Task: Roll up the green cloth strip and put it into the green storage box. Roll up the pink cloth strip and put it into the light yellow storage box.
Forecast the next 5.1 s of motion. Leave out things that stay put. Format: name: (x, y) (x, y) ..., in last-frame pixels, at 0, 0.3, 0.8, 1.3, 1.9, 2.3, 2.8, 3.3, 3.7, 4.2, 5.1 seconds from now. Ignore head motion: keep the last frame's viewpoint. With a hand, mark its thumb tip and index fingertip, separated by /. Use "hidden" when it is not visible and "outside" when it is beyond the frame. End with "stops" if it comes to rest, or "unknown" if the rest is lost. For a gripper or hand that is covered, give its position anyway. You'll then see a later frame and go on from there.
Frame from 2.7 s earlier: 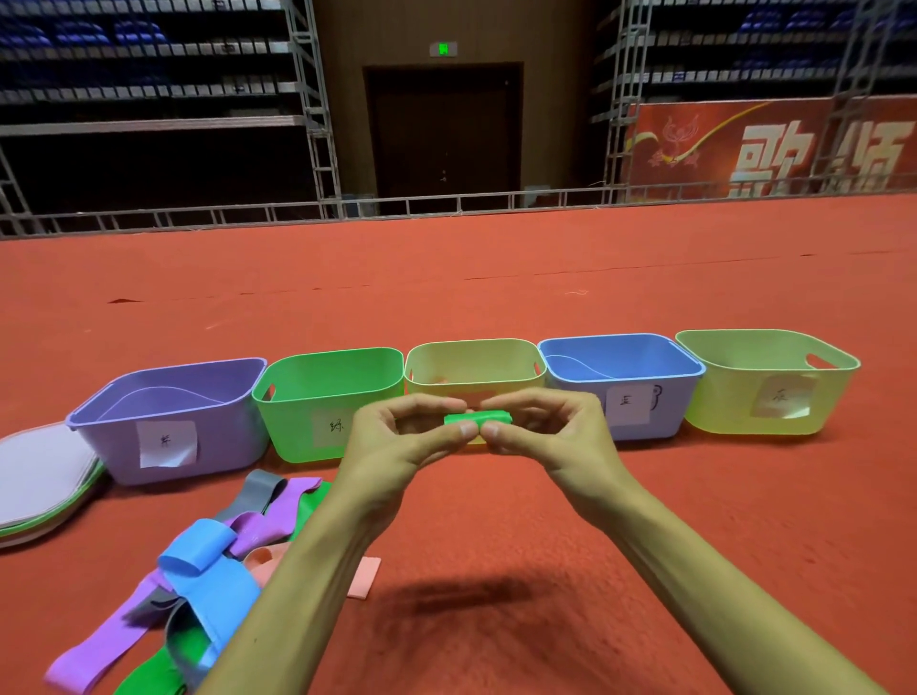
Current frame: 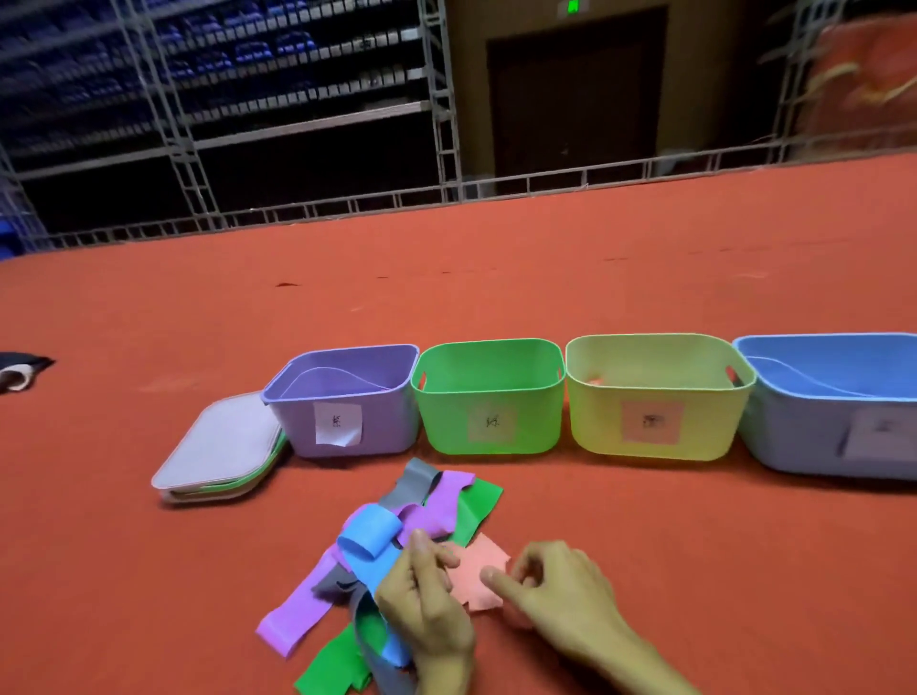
pink cloth strip: (476, 570) (452, 568) (578, 551) (714, 531) (689, 466) (687, 503) (677, 501) (688, 485) (683, 499) (680, 487) (671, 494)
left hand: (447, 466)/(480, 505) (436, 582)/(440, 571) (451, 590)/(464, 529) outside (869, 365)/(856, 375) (868, 341)/(838, 364) (873, 319)/(833, 364) (882, 332)/(844, 357) (893, 346)/(860, 347) (866, 328)/(840, 367) (846, 365)/(813, 360)
right hand: (485, 571)/(518, 587) (509, 609)/(511, 606) (705, 516)/(709, 516) outside/(896, 489) (915, 367)/(913, 374) (871, 345)/(850, 361) (898, 343)/(849, 348) outside/(874, 362) (911, 329)/(849, 351) (903, 324)/(848, 364) (886, 348)/(839, 356)

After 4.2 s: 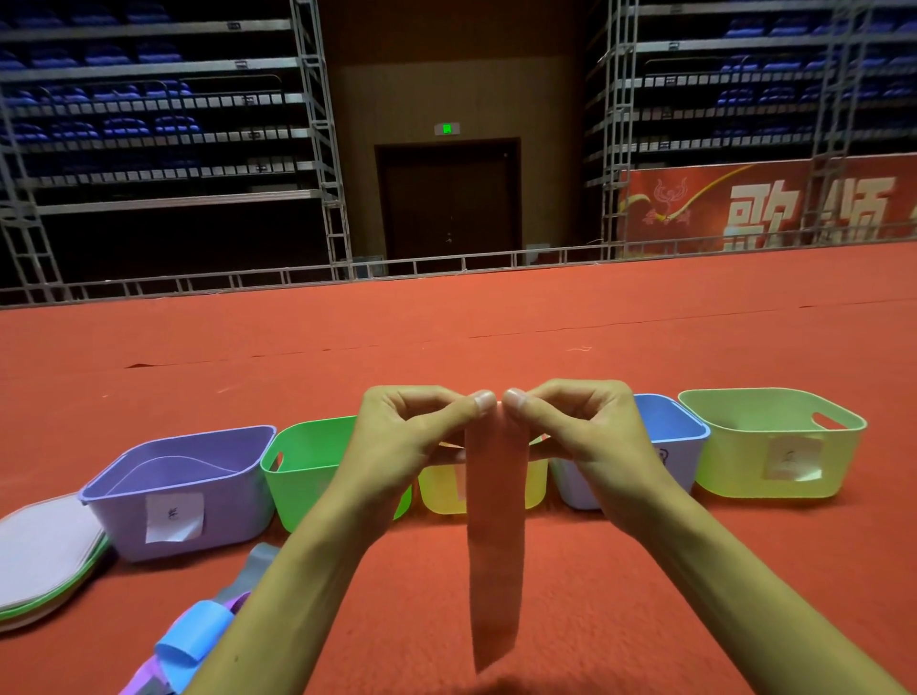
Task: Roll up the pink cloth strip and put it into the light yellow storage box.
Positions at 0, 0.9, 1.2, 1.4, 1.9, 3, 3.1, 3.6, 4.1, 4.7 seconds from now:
pink cloth strip: (496, 530) (490, 537) (503, 529) (505, 526) (487, 540) (503, 552) (504, 552) (485, 555) (495, 542) (514, 541)
left hand: (490, 398)/(493, 422) (489, 421)/(490, 418) (484, 401)/(490, 426) (486, 399)/(493, 423) (489, 404)/(491, 408) (504, 443)/(493, 410) (506, 435)/(497, 415) (484, 429)/(483, 416) (485, 425)/(497, 426) (492, 432)/(497, 419)
right hand: (513, 395)/(506, 420) (513, 409)/(504, 415) (514, 399)/(504, 418) (501, 409)/(500, 410) (514, 401)/(505, 406) (501, 419)/(500, 419) (501, 420)/(500, 420) stops

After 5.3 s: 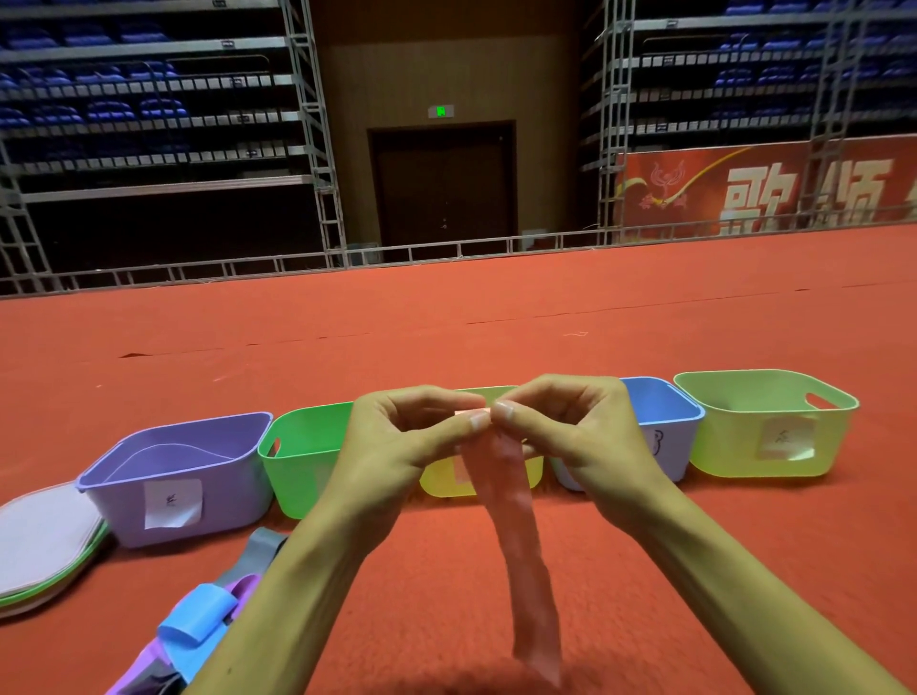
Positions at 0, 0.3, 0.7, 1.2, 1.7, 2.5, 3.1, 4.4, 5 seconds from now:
pink cloth strip: (519, 533) (487, 514) (510, 530) (488, 516) (491, 506) (497, 514) (498, 518) (490, 474) (503, 483)
left hand: (486, 418)/(484, 407) (486, 416)/(491, 418) (487, 433)/(486, 411) (494, 440)/(494, 417) (494, 435)/(503, 427) (494, 445)/(494, 425) (496, 448)/(502, 436) (494, 439)/(493, 429) (500, 444)/(490, 430)
right hand: (502, 407)/(498, 412) (503, 424)/(500, 410) (503, 421)/(496, 420) (510, 432)/(508, 412) (515, 437)/(507, 420) (512, 423)/(508, 424) (510, 430)/(509, 431) (512, 434)/(503, 415) (514, 446)/(518, 412)

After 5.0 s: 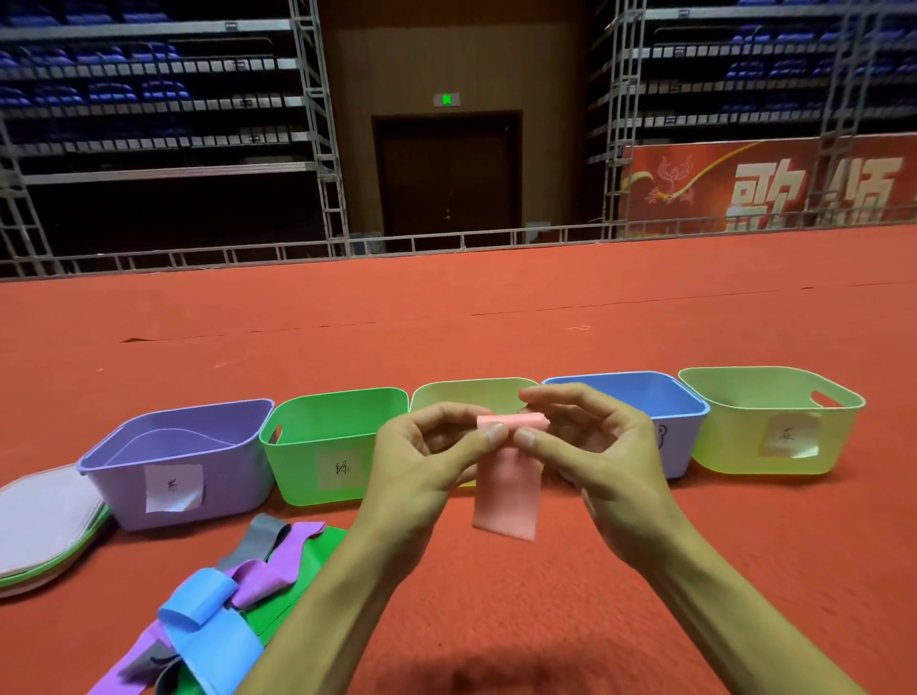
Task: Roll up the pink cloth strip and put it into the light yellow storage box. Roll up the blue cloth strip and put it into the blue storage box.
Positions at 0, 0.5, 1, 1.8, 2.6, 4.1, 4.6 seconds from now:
pink cloth strip: (509, 473) (513, 461) (513, 451) (496, 486) (462, 420) hidden hidden
blue cloth strip: (208, 623) (208, 623) (208, 623) (208, 623) (208, 623) (222, 632) (330, 559)
left hand: (507, 434)/(496, 420) (506, 423)/(500, 420) (515, 454)/(500, 430) (494, 515)/(484, 481) (458, 535)/(437, 552) outside (337, 667)/(294, 536)
right hand: (520, 437)/(525, 402) (536, 438)/(528, 407) (534, 441)/(530, 422) (504, 500)/(509, 475) (457, 427)/(468, 406) (215, 694)/(253, 673) (327, 583)/(342, 559)

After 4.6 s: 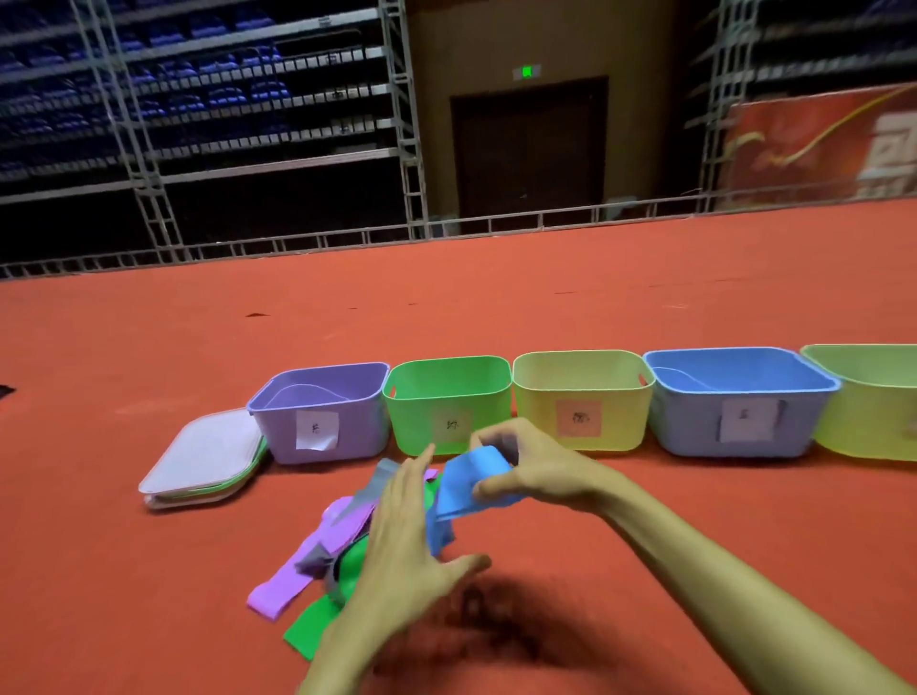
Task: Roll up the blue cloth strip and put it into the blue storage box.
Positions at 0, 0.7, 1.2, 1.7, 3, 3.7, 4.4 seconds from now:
blue cloth strip: (466, 487) (633, 489) (599, 472) (590, 463) (613, 474) (626, 481) (615, 504)
left hand: (485, 566)/(443, 462) (562, 531)/(553, 496) (522, 490)/(505, 461) (492, 488)/(481, 460) (627, 343)/(633, 365) (637, 360)/(641, 361) (620, 394)/(635, 370)
right hand: (478, 497)/(492, 478) (737, 487)/(752, 474) (737, 462)/(729, 430) (768, 447)/(752, 424) (649, 344)/(633, 359) (649, 361)/(635, 353) (649, 381)/(640, 376)

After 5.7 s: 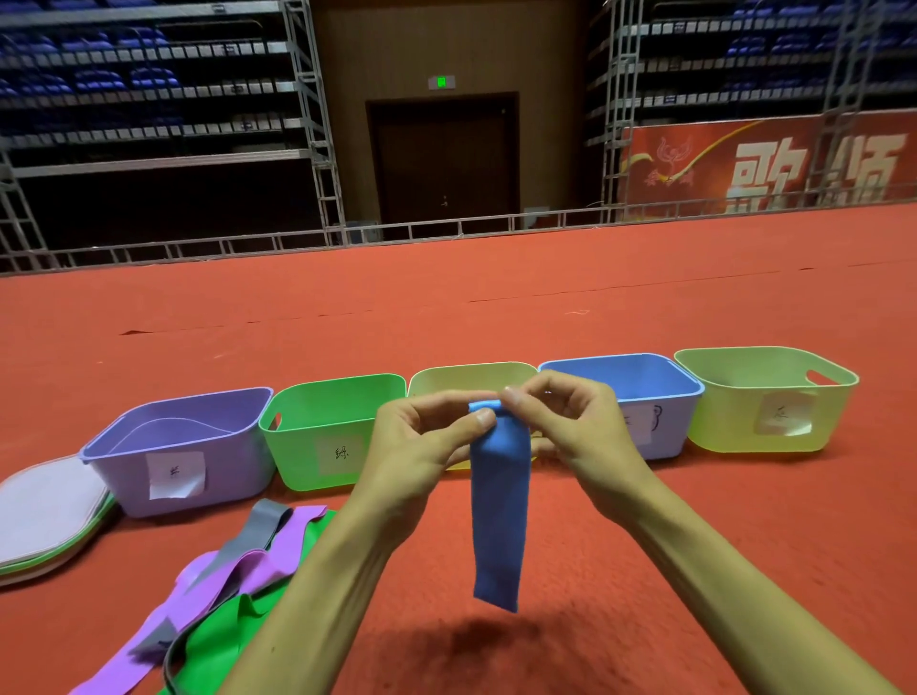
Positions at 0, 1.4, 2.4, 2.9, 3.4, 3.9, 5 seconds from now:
blue cloth strip: (500, 502) (517, 488) (497, 494) (497, 484) (508, 481) (509, 478) (501, 472)
left hand: (489, 419)/(498, 399) (494, 427)/(492, 404) (504, 431)/(497, 407) (502, 425)/(513, 426) (502, 438)/(508, 423) (496, 440)/(497, 410) (496, 430)/(508, 426)
right hand: (499, 395)/(514, 412) (528, 411)/(519, 409) (514, 433)/(518, 405) (525, 437)/(520, 410) (531, 422)/(522, 409) (520, 418)/(515, 428) (523, 441)/(512, 419)

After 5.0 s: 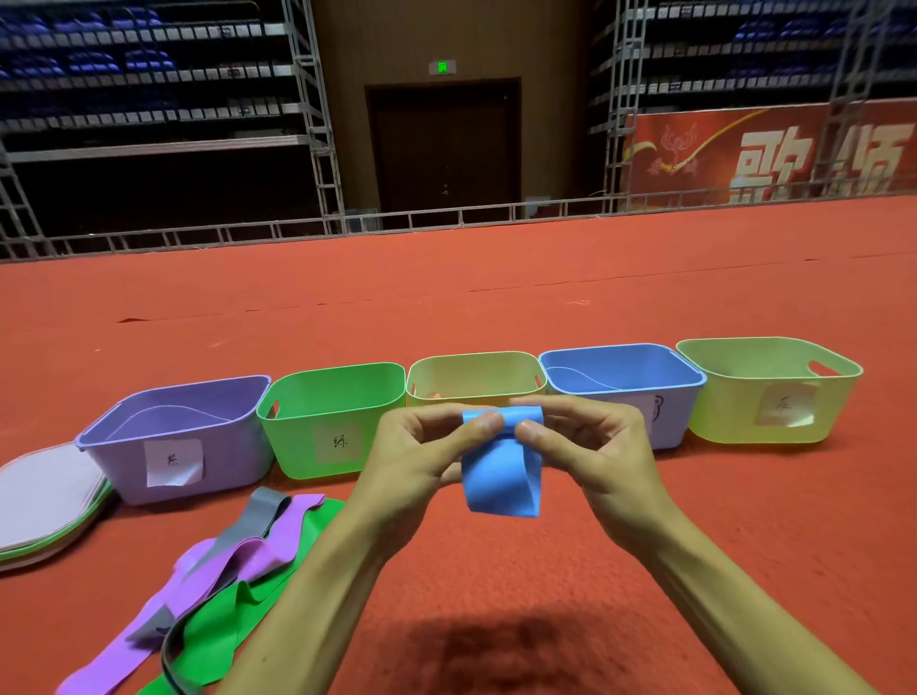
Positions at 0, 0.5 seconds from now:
left hand: (496, 418)/(508, 413) (509, 431)/(512, 427)

